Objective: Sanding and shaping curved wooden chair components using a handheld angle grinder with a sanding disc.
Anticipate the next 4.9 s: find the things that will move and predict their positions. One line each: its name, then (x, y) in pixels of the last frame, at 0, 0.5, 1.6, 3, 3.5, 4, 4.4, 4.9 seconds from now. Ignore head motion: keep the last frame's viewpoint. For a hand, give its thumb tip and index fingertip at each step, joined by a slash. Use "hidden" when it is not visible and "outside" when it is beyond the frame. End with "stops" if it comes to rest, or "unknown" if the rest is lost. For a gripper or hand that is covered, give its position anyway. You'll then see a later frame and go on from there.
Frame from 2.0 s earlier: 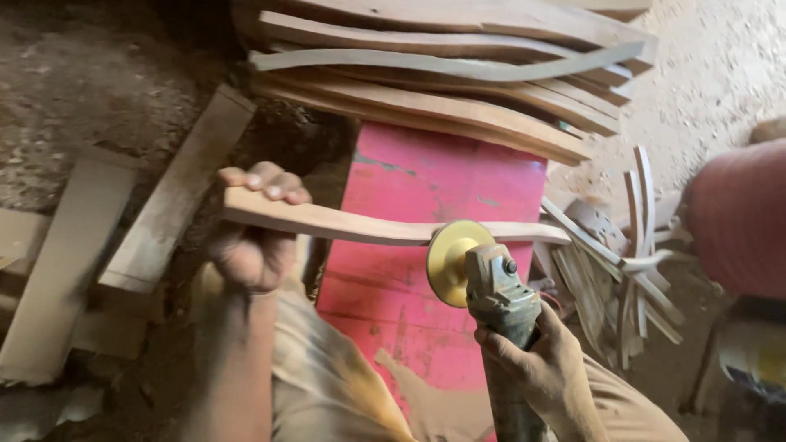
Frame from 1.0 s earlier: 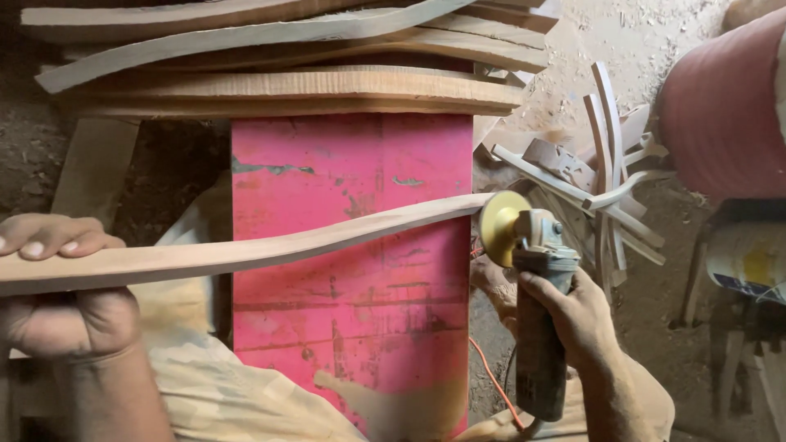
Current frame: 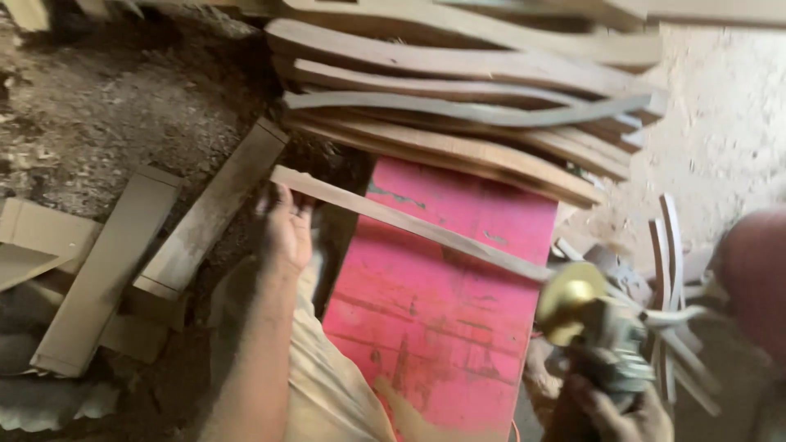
angle grinder with yellow sanding disc: (599, 362) (418, 284) (512, 325) (634, 410) (585, 368) (444, 344) (434, 346) (488, 350)
smooth curved wooden slat: (411, 225) (450, 234) (420, 222) (430, 233) (411, 232) (419, 277) (399, 279) (387, 245)
left hand: (279, 187)/(278, 170) (318, 199)/(324, 182) (280, 203)/(281, 174) (251, 190)/(259, 182) (256, 185)/(272, 181) (276, 209)/(305, 210) (251, 213)/(283, 212) (236, 199)/(256, 195)
right hand: (586, 389)/(601, 355) (391, 312)/(423, 261) (493, 331)/(515, 318) (631, 392)/(632, 399) (586, 433)/(600, 386) (417, 441)/(458, 364) (400, 399)/(450, 318) (467, 392)/(496, 333)

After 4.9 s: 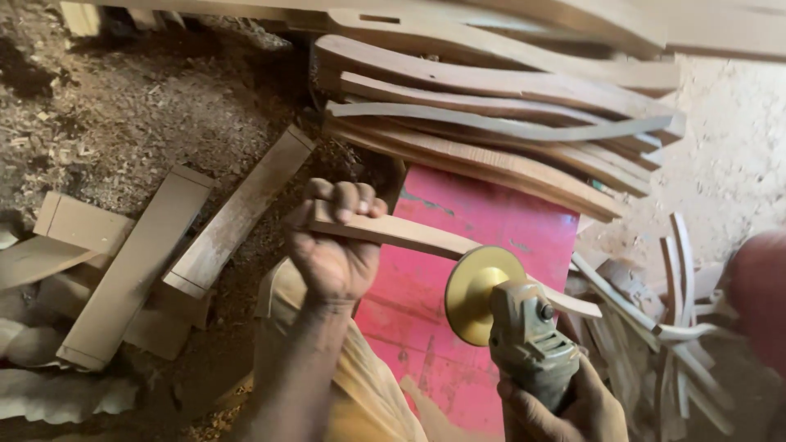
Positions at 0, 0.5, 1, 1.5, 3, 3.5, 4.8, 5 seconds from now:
angle grinder with yellow sanding disc: (531, 350) (560, 362) (598, 381) (638, 412) outside outside outside outside
smooth curved wooden slat: (452, 247) (476, 242) (454, 246) (443, 245) (575, 306) (528, 277) (658, 329) (658, 329)
curved wooden slat with saw marks: (476, 168) (476, 168) (476, 168) (476, 168) (476, 168) (476, 168) (503, 156) (513, 169)
left hand: (309, 204)/(326, 201) (292, 188)/(308, 193) (257, 187)/(280, 216) (258, 184)/(270, 217) outside (504, 296)/(521, 266) (515, 178)/(527, 145) (513, 182)/(527, 168)
right hand: (513, 390)/(536, 334) (544, 376)/(555, 352) (583, 383)/(593, 371) (630, 394)/(639, 399) outside/(678, 432) outside/(691, 435) outside/(650, 417) (719, 440)/(661, 411)

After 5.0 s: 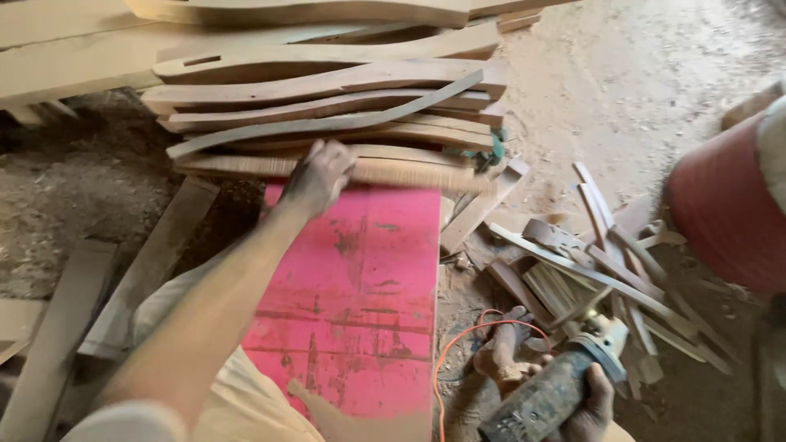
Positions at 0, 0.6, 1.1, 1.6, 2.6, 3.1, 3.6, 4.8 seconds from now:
angle grinder with yellow sanding disc: (555, 387) (515, 389) (509, 400) (477, 386) (473, 365) (470, 360) (464, 350) (475, 375)
curved wooden slat with saw marks: (334, 169) (305, 265) (305, 265) (300, 259) (299, 267) stops
left hand: (347, 180)/(352, 165) (425, 404)/(409, 363) outside/(432, 430) (349, 278)/(339, 240) (329, 279)/(340, 263) (328, 280)/(339, 263) (328, 278)/(341, 260) (309, 283)/(311, 250)
right hand: (597, 370)/(547, 356) (556, 372)/(523, 355) (541, 371)/(529, 360) (490, 358)/(479, 360) (454, 352)/(480, 355) (454, 350)/(484, 346) (447, 346)/(474, 337) (464, 352)/(480, 353)

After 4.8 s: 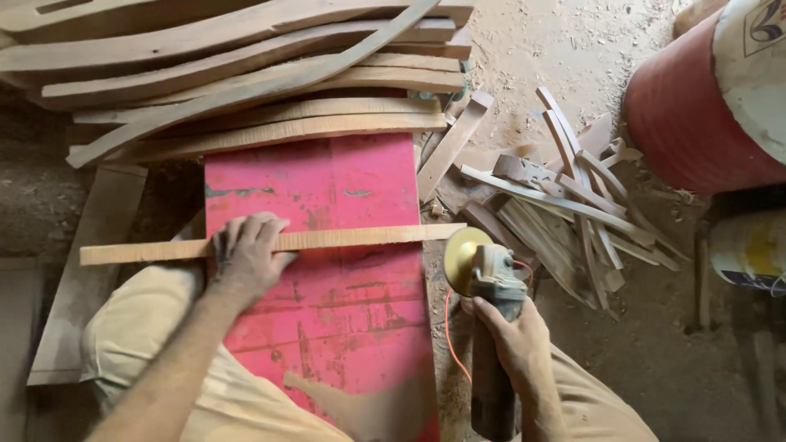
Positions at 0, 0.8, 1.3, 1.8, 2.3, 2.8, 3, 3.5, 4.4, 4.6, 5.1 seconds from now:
angle grinder with yellow sanding disc: (494, 319) (468, 320) (432, 312) (418, 309) (489, 312) (469, 318) (493, 314) (465, 315) (515, 310) (499, 318) (425, 314)
curved wooden slat with saw marks: (276, 242) (272, 242) (269, 241) (267, 241) (265, 241) (272, 239) (269, 239) (270, 238) (266, 237) (274, 240) (293, 239)
left hand: (295, 258)/(289, 220) (282, 251)/(288, 228) (280, 251)/(288, 227) (278, 250)/(287, 226) (281, 251)/(285, 227) (274, 247)/(286, 226) (274, 249)/(286, 226) (277, 246)/(284, 225) (278, 248)/(286, 225) (296, 253)/(297, 222) (275, 254)/(282, 229)
right hand: (481, 299)/(493, 295) (447, 304)/(471, 297) (411, 309)/(443, 288) (403, 306)/(436, 290) (470, 287)/(483, 281) (449, 303)/(472, 288) (475, 291)/(490, 287) (446, 303)/(469, 287) (505, 284)/(507, 283) (489, 296)/(493, 291) (402, 312)/(437, 297)

